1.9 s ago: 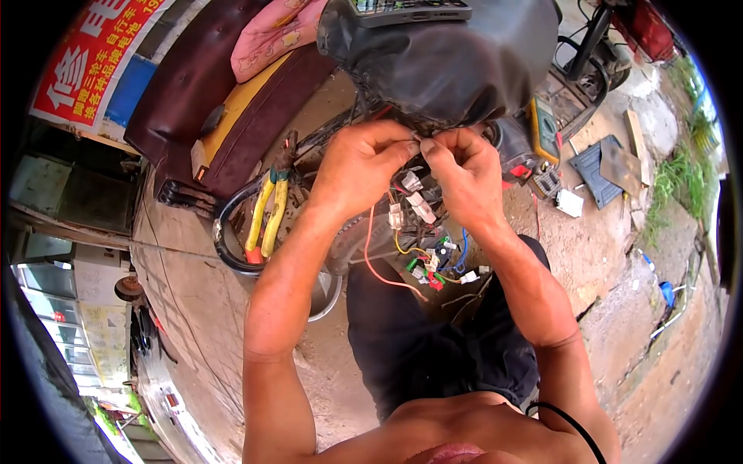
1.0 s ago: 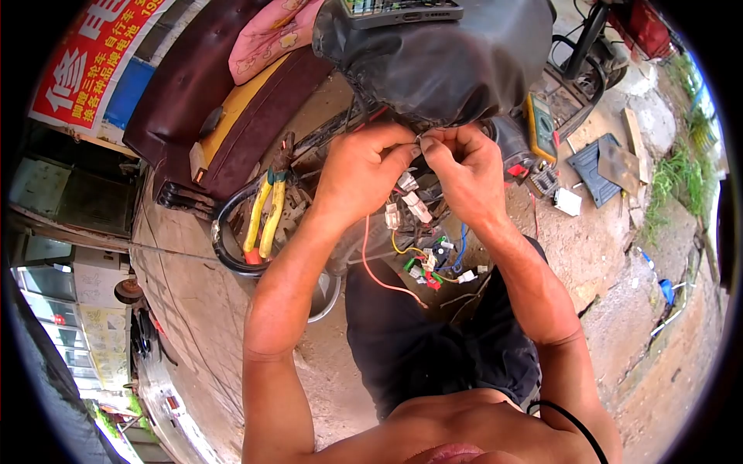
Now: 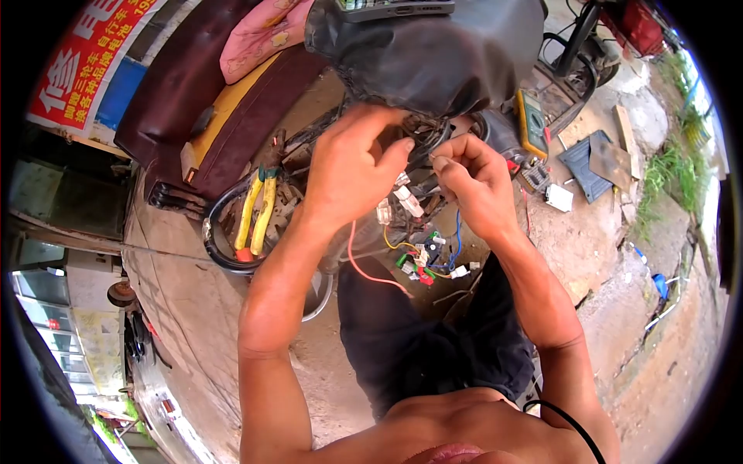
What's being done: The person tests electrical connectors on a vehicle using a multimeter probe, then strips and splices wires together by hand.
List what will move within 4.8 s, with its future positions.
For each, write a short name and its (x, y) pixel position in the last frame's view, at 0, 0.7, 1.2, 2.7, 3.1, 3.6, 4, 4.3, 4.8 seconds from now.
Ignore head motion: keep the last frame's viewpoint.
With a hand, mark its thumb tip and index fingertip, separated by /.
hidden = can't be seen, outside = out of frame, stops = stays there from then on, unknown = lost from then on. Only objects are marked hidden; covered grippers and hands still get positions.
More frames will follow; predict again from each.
blue wire with stripped end: (459, 226) (468, 248) (494, 206) (487, 205) (481, 200) (502, 206) (490, 207) (494, 206) (483, 239)
left hand: (397, 140)/(404, 121) (384, 173)/(377, 171) (422, 168)/(431, 159) (415, 162)/(426, 155) (417, 179)/(424, 174) (438, 171)/(410, 188) (442, 193)/(433, 205) (437, 202)/(434, 198) (426, 194)/(431, 187)
right hand: (437, 162)/(433, 162) (439, 200)/(450, 209) (468, 202)/(473, 197) (467, 188)/(467, 185) (453, 192)/(454, 186) (472, 198)/(476, 192) (462, 203)/(462, 194) (460, 207)/(462, 199) (458, 192)/(461, 212)

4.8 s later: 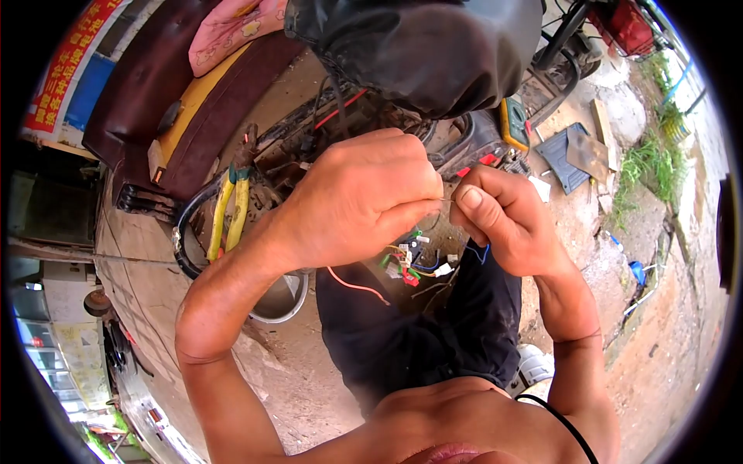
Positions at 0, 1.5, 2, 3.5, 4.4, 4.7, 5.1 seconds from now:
blue wire with stripped end: (485, 249) (451, 228) (445, 234) (448, 236) (433, 210) stops
thin reddish harness wire with bare tip: hidden (403, 127) (396, 138) (404, 142) (404, 154) (402, 140) (401, 140)
left hand: (423, 201)/(430, 194) (394, 136)/(393, 124) (386, 143)/(389, 138) (393, 144)/(396, 132) (391, 162)/(391, 153) (390, 150)/(391, 137) (391, 147)/(392, 136)
right hand: (457, 198)/(459, 218) (432, 146)/(431, 158) (408, 146)/(415, 156) (412, 148)/(412, 154) (412, 157)/(414, 159) (411, 144)/(409, 144) (412, 149)/(413, 146)

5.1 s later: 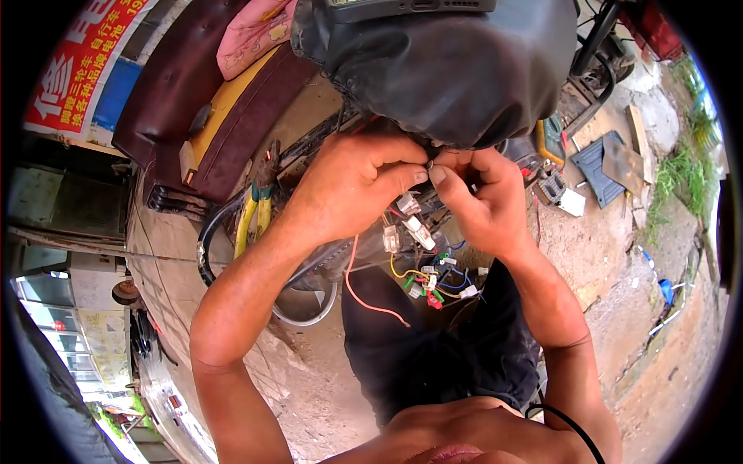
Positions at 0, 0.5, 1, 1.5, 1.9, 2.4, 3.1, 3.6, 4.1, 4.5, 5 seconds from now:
blue wire with stripped end: (460, 245) (470, 249) (469, 248) (460, 241) (481, 273) (459, 295) (415, 285) (472, 273) (437, 270) (463, 282) (453, 288)
left hand: (415, 174)/(416, 160) (412, 184)/(417, 171) (406, 169)/(409, 157) (414, 172)/(411, 166) (415, 180)/(415, 168) (405, 255)/(445, 243) (376, 261)/(365, 263) (403, 219)/(420, 206) (398, 244)/(421, 240) (398, 244)/(422, 237) (395, 257)/(398, 255)
right hand: (437, 176)/(439, 171) (439, 177)/(441, 173) (424, 165)/(420, 171) (438, 175)/(429, 173) (455, 191)/(446, 189) (441, 283)/(441, 274) (402, 279)/(413, 284) (458, 274)/(472, 285) (422, 279)/(430, 274) (433, 268)/(433, 272) (428, 284)/(430, 279)

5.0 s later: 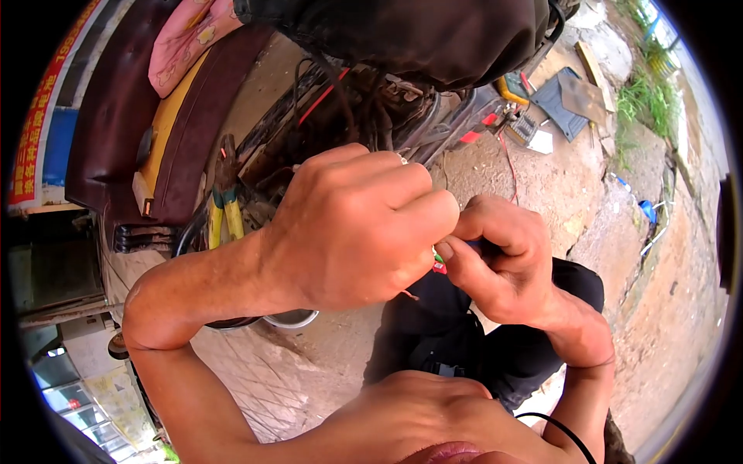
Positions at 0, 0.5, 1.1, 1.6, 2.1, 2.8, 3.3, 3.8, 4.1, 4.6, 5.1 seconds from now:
blue wire with stripped end: (478, 245) (514, 254) (500, 279) (504, 295) (511, 246) (541, 201) (485, 178) (455, 173) stops
thin reddish harness wire with bare tip: hidden hidden hidden hidden hidden hidden (406, 121) (394, 125) (393, 128) stops
left hand: (402, 227)/(411, 223) (394, 192)/(411, 185) (419, 246)/(445, 238) (405, 211)/(391, 213) (452, 232)/(476, 211) (415, 145)/(410, 120) (397, 124)/(403, 117) (387, 136)/(400, 126) (387, 139)/(399, 127) stops
right hand: (446, 248)/(448, 242) (487, 255)/(489, 253) (471, 267)/(480, 266) (476, 289)/(491, 293) (489, 250)/(492, 246) (507, 197)/(506, 201) (451, 145)/(453, 144) (419, 141)/(423, 143) (415, 142)/(419, 142) (414, 142)/(417, 145) (420, 134)/(418, 141)

